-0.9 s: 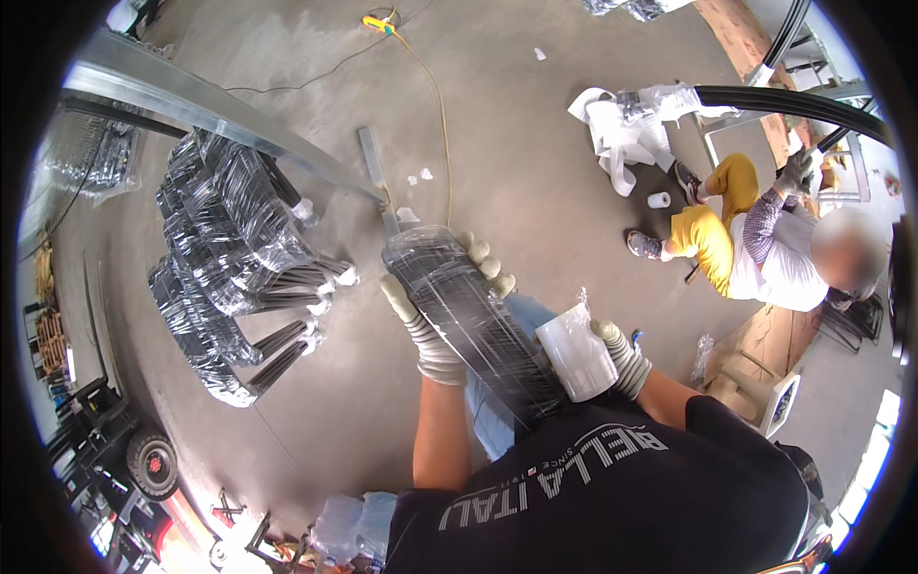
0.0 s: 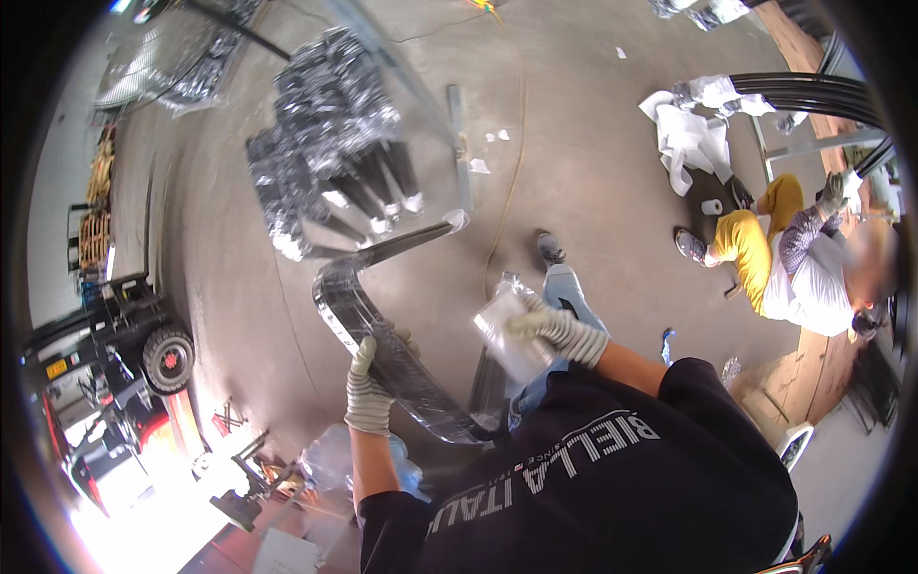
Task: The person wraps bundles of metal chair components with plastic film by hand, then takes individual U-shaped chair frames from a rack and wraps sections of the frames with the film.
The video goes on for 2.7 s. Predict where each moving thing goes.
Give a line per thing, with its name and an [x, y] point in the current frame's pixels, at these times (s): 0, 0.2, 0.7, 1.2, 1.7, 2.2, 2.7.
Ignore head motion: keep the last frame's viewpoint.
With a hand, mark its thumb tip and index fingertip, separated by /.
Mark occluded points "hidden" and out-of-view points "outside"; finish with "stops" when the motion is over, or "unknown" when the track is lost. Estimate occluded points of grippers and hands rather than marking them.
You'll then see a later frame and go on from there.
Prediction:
film-wrapped bundle of black U-shaped chair frames: [387, 359] [344, 403] [245, 416] [216, 353] [223, 264] [273, 210] [285, 206]
roll of clear plastic film: [514, 336] [515, 333] [424, 318] [344, 297] [324, 291] [302, 313] [293, 318]
left hand: [366, 341]/[387, 326] [323, 381]/[346, 370] [224, 395]/[239, 394] [200, 335]/[210, 333] [209, 239]/[216, 239] [256, 176]/[270, 180] [268, 174]/[280, 174]
right hand: [509, 326]/[492, 306] [521, 318]/[499, 313] [419, 299]/[415, 307] [332, 279]/[345, 290] [318, 273]/[334, 281] [299, 298]/[314, 297] [289, 303]/[305, 303]

